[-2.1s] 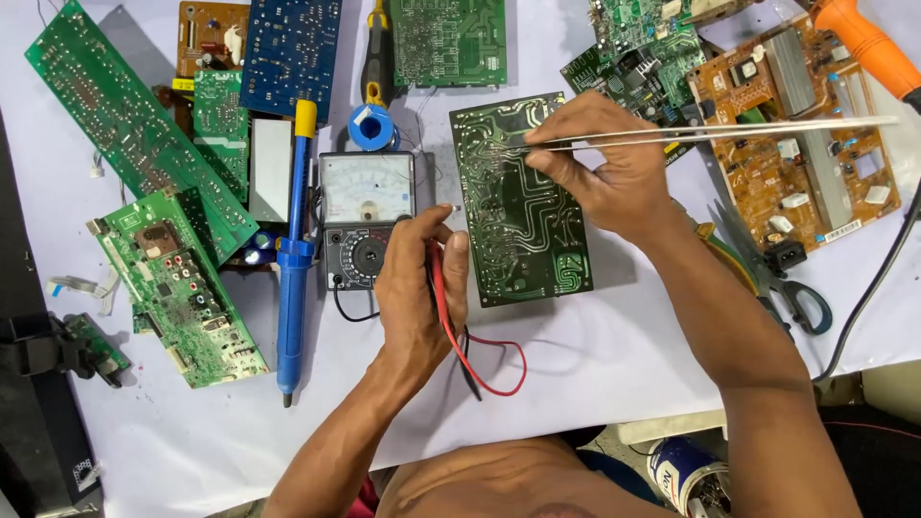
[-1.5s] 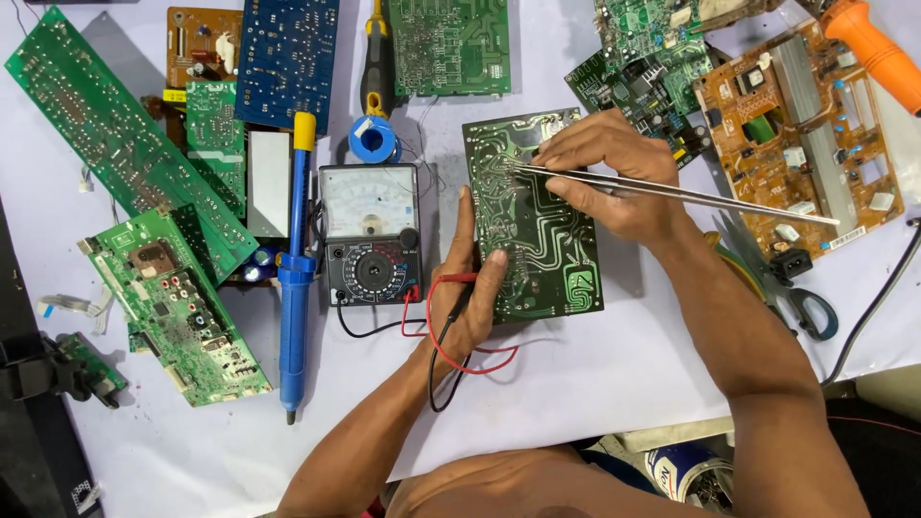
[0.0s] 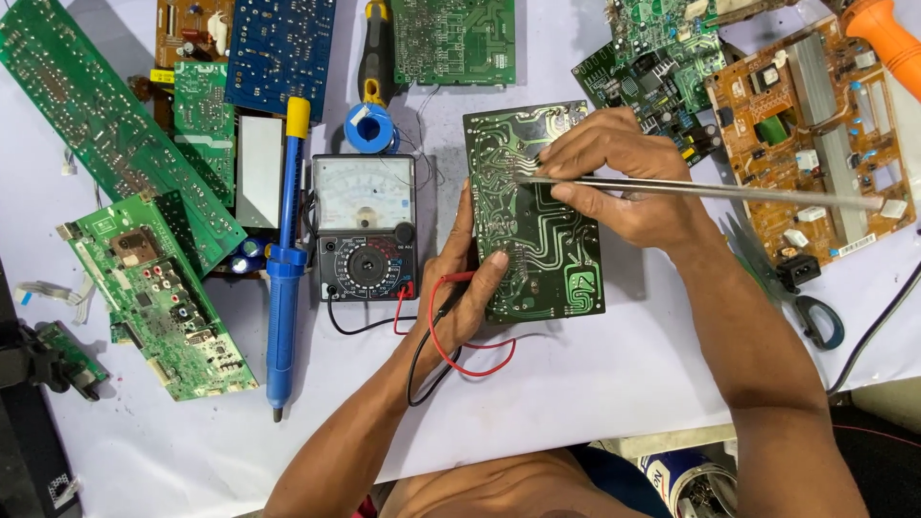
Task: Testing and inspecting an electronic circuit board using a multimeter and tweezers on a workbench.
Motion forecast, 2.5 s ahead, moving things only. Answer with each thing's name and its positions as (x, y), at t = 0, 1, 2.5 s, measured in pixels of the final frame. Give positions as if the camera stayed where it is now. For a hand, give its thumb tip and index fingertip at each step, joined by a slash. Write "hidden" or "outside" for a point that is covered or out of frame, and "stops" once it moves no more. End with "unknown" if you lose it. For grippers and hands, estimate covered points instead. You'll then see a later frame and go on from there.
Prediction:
long metal tweezers: (696, 190) (658, 221) (650, 252)
left hand: (500, 264)/(469, 188) (505, 264)/(476, 192) (483, 253)/(464, 192)
right hand: (548, 190)/(553, 182) (533, 204)/(532, 188) (523, 211)/(526, 200)

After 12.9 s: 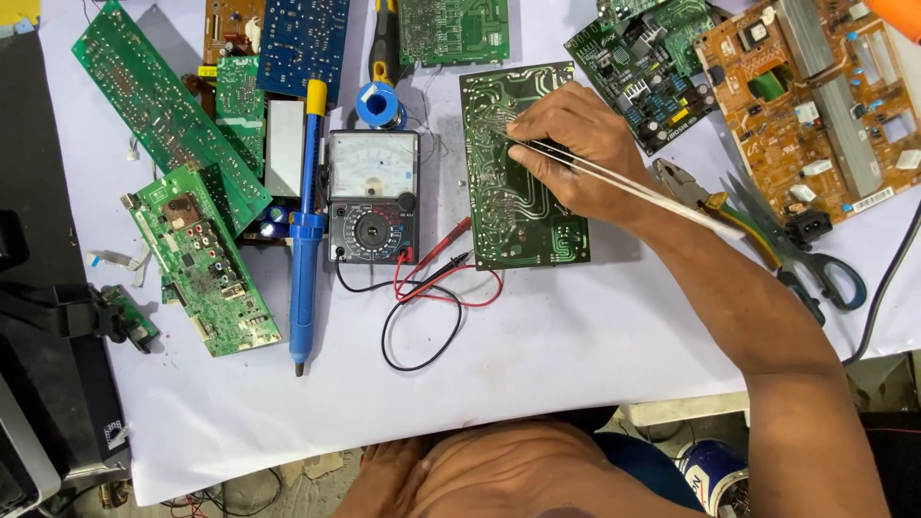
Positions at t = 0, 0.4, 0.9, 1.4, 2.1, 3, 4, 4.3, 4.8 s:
long metal tweezers: (622, 181) (614, 193) (628, 187) (649, 170) (631, 199) (627, 196) (630, 196) (625, 198) (634, 185)
right hand: (507, 156)/(513, 144) (515, 156)/(521, 143) (521, 147)/(524, 139) (532, 145)/(533, 133) (522, 155)/(521, 149) (517, 164)/(518, 154) (522, 158)/(521, 149) stops

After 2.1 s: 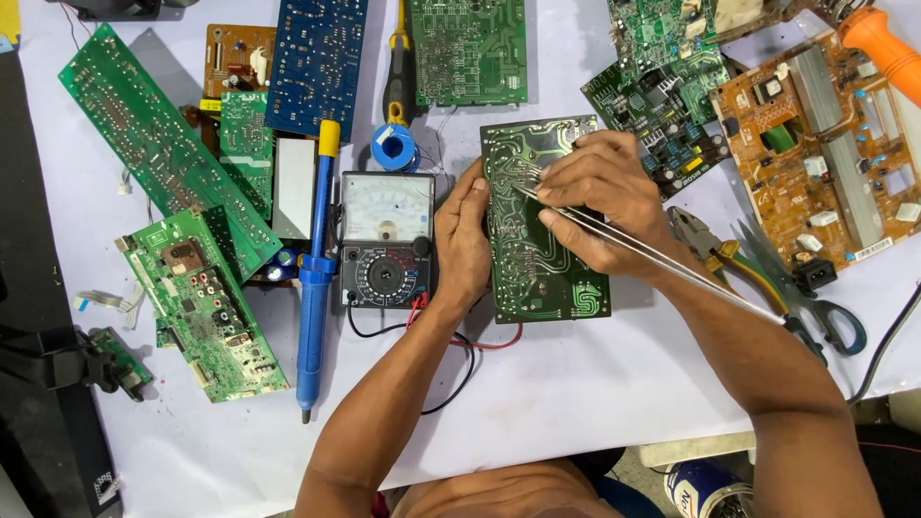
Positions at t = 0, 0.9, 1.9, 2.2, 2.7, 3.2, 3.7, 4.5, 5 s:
left hand: (479, 185)/(497, 158) (462, 198)/(451, 161) (543, 298)/(484, 199) (544, 298)/(484, 199) (539, 289)/(483, 198) (537, 288)/(485, 200) (534, 288)/(484, 200) (543, 299)/(482, 201) (539, 293)/(483, 199)
right hand: (540, 205)/(539, 198) (536, 215)/(537, 205) (540, 207)/(540, 199) (539, 209)/(539, 202) (541, 205)/(543, 197) (537, 208)/(536, 198) (542, 201)/(540, 192) (538, 217)/(540, 212) (533, 223)/(533, 219)

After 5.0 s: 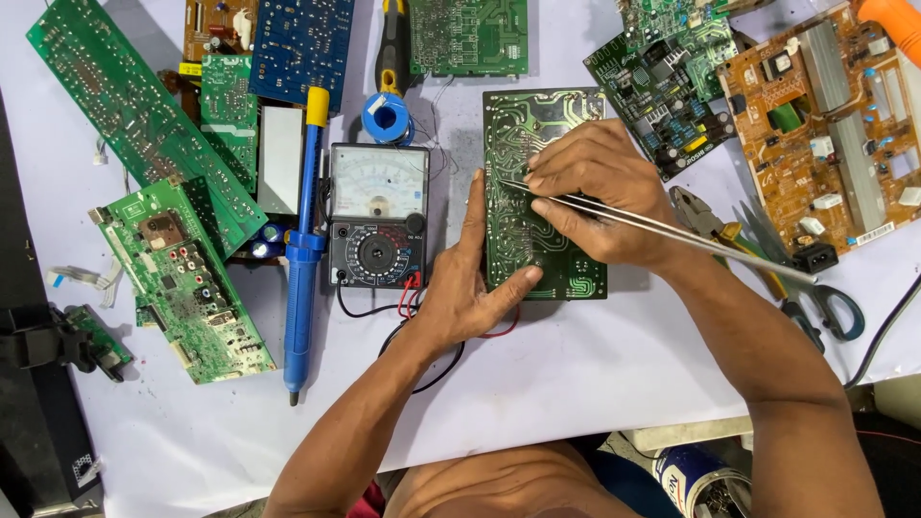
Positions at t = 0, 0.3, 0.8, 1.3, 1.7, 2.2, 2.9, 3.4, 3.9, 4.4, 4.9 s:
long metal tweezers: (658, 227) (645, 247) (660, 217) (634, 238) (656, 223) (656, 222) (672, 206) (660, 219) (643, 205) (827, 225) (689, 186)
left hand: (533, 275)/(476, 176) (530, 272)/(474, 177) (534, 271)/(476, 172) (532, 271)/(477, 174) (529, 269)/(474, 173) (532, 270)/(475, 173) (529, 264)/(472, 172) (531, 269)/(472, 173) (534, 268)/(476, 170) (440, 251)/(441, 204) (423, 320)/(425, 326)
right hand: (528, 201)/(528, 196) (527, 204)/(530, 198) (540, 186)/(543, 177) (531, 193)/(531, 187) (530, 199)/(531, 190) (539, 180)/(538, 171) (551, 171)/(561, 168) (548, 175)/(553, 167) (540, 169)/(540, 155) (677, 181)/(683, 180) (662, 226)/(690, 274)

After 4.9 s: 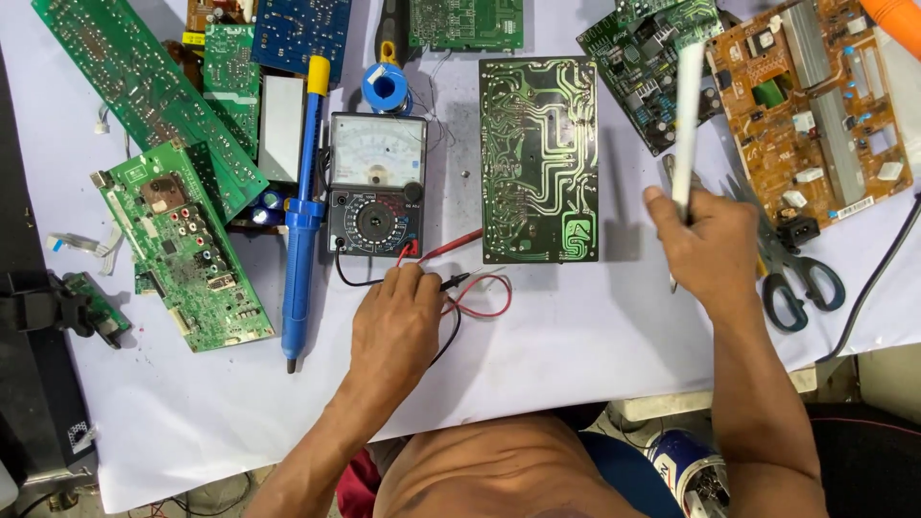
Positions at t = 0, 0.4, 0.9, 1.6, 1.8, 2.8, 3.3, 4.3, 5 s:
long metal tweezers: (682, 158) (758, 101) (620, 182) (635, 186) (641, 190) (647, 190) (639, 191) (648, 180) (625, 187)
black multimeter probe: (449, 283) (423, 250) (477, 244) stops
left hand: (425, 290)/(428, 296) (453, 247)/(448, 239) (505, 243)/(501, 243) (509, 259)/(503, 233) (504, 259)/(499, 230) (501, 261)/(497, 231) (503, 258)/(495, 230) (510, 258)/(498, 228) (505, 256)/(496, 221)
right hand: (657, 198)/(684, 244) (612, 131)/(583, 99) (528, 152)/(532, 135) (545, 165)/(542, 157) (547, 166)/(544, 157) (550, 188)/(547, 184) (537, 169)/(535, 162) (550, 165)/(548, 149) (547, 170)/(543, 159)

